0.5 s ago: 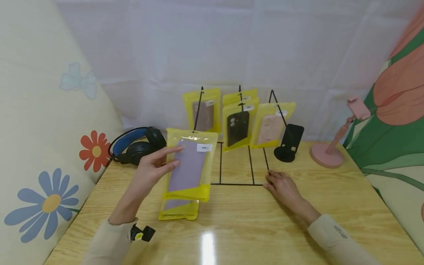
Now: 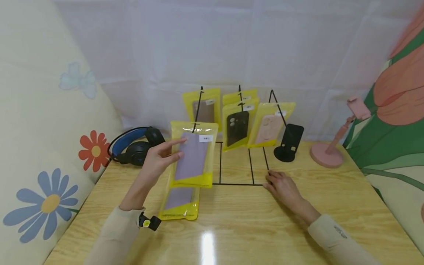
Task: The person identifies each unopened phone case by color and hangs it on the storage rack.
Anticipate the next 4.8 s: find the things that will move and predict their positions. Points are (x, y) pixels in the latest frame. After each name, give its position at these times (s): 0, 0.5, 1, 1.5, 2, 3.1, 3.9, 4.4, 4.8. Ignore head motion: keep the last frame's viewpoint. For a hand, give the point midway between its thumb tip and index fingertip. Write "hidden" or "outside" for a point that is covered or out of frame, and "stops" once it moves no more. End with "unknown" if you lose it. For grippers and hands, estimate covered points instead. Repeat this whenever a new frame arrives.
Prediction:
purple phone case in yellow packaging: (193, 155) (198, 138) (198, 128) (200, 121) stops
purple phone case in yellow packaging: (181, 197) (181, 197) (181, 197) (181, 197) (181, 197) (177, 196) (177, 179) (181, 172) (187, 170)
left hand: (171, 146) (176, 131) (178, 122) (175, 133) (164, 172) (169, 189) (165, 173) (165, 164) (169, 163)

